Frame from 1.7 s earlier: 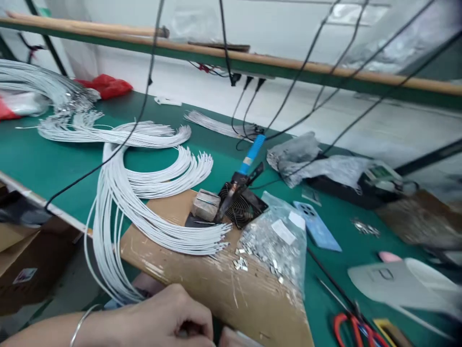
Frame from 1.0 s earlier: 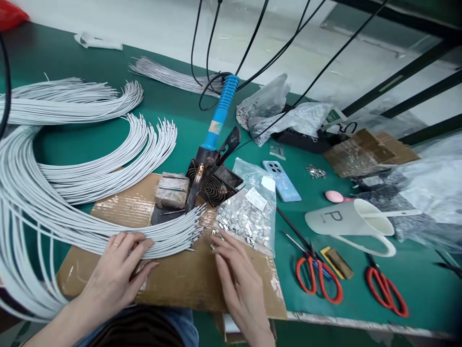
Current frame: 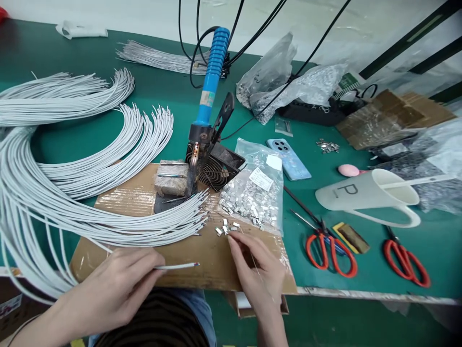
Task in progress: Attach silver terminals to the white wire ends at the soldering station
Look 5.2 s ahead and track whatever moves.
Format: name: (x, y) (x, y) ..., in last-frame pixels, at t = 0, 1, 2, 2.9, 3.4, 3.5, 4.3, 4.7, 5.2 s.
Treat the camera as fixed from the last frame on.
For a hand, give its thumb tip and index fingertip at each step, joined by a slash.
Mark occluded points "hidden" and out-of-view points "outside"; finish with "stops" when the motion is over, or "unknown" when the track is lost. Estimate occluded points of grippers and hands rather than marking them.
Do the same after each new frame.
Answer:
white wire: (170, 267) (99, 256) (152, 260) (147, 264) (148, 266) (148, 267) (149, 265) (153, 264) (149, 269)
small silver terminal: (228, 232) (176, 248) (175, 258) (174, 256) (175, 258) (175, 260) (174, 260) (176, 262) (176, 264)
thin solder wire: (258, 272) (207, 269) (202, 271) (211, 285) (212, 287) (212, 289) (202, 277) (203, 272) (213, 282)
left hand: (157, 270)/(164, 279) (174, 241)/(170, 257) (172, 254)/(165, 269) (168, 254)/(159, 271) (171, 254)/(162, 271) (172, 256)/(162, 273) (168, 254)/(159, 270) (171, 259)/(161, 273) (175, 258)/(163, 276)
right hand: (231, 237)/(226, 235) (183, 251)/(177, 250) (176, 254)/(174, 263) (182, 261)/(171, 250) (184, 262)/(174, 262) (188, 262)/(179, 263) (173, 260)/(168, 260) (177, 260)/(167, 266) (176, 267)/(168, 272)

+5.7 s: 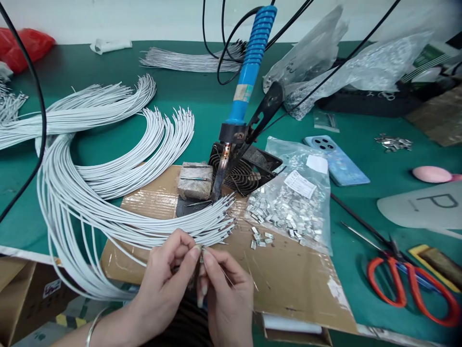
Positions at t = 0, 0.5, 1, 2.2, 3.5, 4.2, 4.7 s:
white wire: (137, 260) (136, 254) (178, 249) (179, 247) (184, 247) (183, 236) (185, 225)
small silver terminal: (201, 251) (199, 242) (223, 239) (215, 244) (210, 241) (211, 230) (211, 216)
thin solder wire: (227, 279) (224, 275) (254, 259) hidden (249, 272) (244, 263) (239, 250)
left hand: (200, 246)/(196, 268) (199, 234)/(194, 246) (199, 234)/(194, 246) (200, 234)/(194, 246) (204, 239)/(204, 245) (200, 228)/(201, 235) (199, 220)/(202, 224)
right hand: (204, 253)/(193, 263) (204, 250)/(197, 246) (224, 237)/(217, 235) (221, 263)/(210, 243) (216, 240)/(210, 240) (236, 238)/(234, 255) (224, 231)/(224, 243)

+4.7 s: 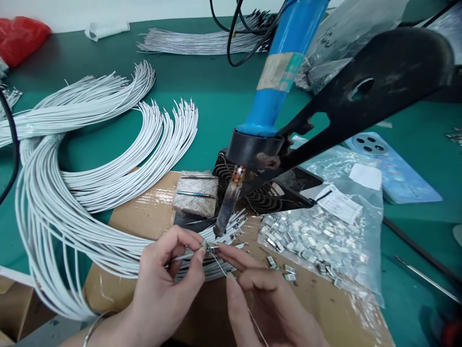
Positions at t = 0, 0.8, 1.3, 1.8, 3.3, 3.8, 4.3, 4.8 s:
white wire: (178, 257) (182, 244) stops
small silver terminal: (213, 247) (218, 235) stops
thin solder wire: (249, 310) (261, 299) (261, 300) (262, 301) (264, 309) stops
left hand: (197, 250)/(199, 259) (209, 237)/(204, 244) (210, 233)/(205, 241) (210, 234)/(204, 243) (203, 232)/(203, 243) (212, 238)/(205, 244) stops
right hand: (229, 274)/(229, 296) (234, 254)/(239, 275) (236, 255)/(242, 279) (234, 257)/(240, 278) (232, 257)/(238, 276) (229, 255)/(236, 273) (229, 255)/(234, 273) (230, 255)/(232, 272)

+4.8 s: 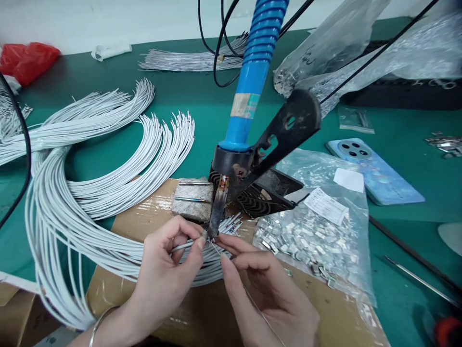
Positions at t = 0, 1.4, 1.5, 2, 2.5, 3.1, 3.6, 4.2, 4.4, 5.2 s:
right hand: (224, 256)/(226, 272) (222, 256)/(225, 271) (222, 256)/(225, 271) (222, 255)/(225, 271) (222, 255)/(226, 270) (218, 255)/(220, 263) (219, 256)/(221, 266) (220, 253)/(222, 263) (219, 254)/(221, 261) (219, 257)/(221, 268)

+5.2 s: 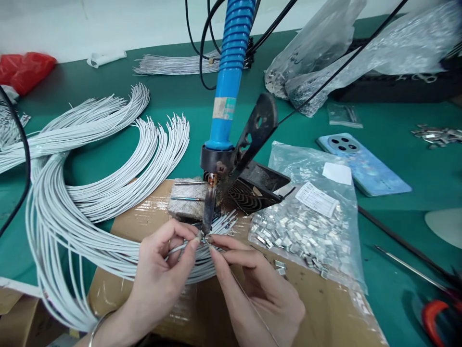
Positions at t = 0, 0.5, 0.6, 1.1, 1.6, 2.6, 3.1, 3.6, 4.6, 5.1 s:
white wire: (175, 250) (170, 286) (171, 304) (119, 327) (119, 327) (119, 327) (119, 327) (119, 327) (119, 327) hidden
white wire: hidden hidden hidden (185, 290) outside (174, 324) (178, 332) (181, 337) (165, 319) (169, 336)
small silver terminal: (207, 239) (208, 269) (210, 287) outside outside outside outside outside outside hidden
small silver terminal: hidden hidden hidden hidden (261, 280) (217, 301) (215, 319) (219, 334) (216, 312) (197, 330)
thin solder wire: (250, 302) (347, 311) (348, 310) (332, 334) outside outside outside outside outside outside
left hand: (197, 236)/(196, 247) (196, 264)/(193, 278) (196, 278)/(194, 297) (164, 297)/(178, 291) outside (218, 323)/(207, 330) (210, 318)/outside (212, 332)/outside (187, 312)/(179, 323) (200, 334)/(186, 343)
right hand: (214, 252)/(215, 263) (384, 301)/(311, 266) (389, 308)/(318, 277) (366, 324)/(292, 287) (259, 280)/(259, 277) (224, 303)/(220, 307) (215, 319)/(208, 314) (223, 335)/(210, 332) (221, 316)/(214, 310) (198, 320)/(200, 337)

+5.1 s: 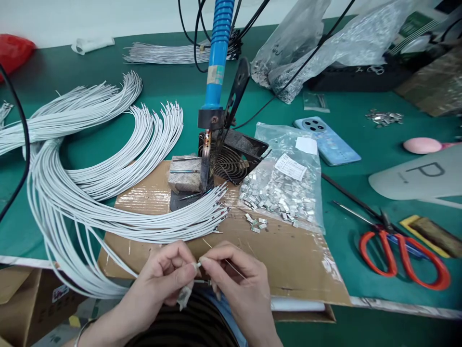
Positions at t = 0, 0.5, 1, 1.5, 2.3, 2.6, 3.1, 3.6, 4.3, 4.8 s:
small silver terminal: (199, 263) (198, 255) (199, 262) (201, 265) (202, 270) (203, 268) (202, 260) (198, 251) (202, 254) (202, 251)
thin solder wire: (235, 270) (234, 267) (239, 279) (241, 282) (244, 285) (246, 290) (245, 284) (234, 296) (242, 282) (262, 270)
left hand: (202, 259)/(190, 275) (194, 253)/(187, 271) (200, 259)/(188, 274) (199, 263)/(189, 275) (202, 268)/(189, 279) (202, 264)/(190, 279) (195, 261)/(195, 280) (197, 247)/(195, 260) (197, 252)/(195, 266) (195, 244)/(193, 258)
right hand: (200, 256)/(201, 269) (202, 249)/(196, 252) (201, 261)/(193, 261) (203, 264)/(194, 262) (203, 269)/(194, 267) (206, 267)/(195, 269) (207, 261)/(201, 280) (204, 260)/(196, 257) (206, 259)/(195, 257) (223, 239)/(219, 247)

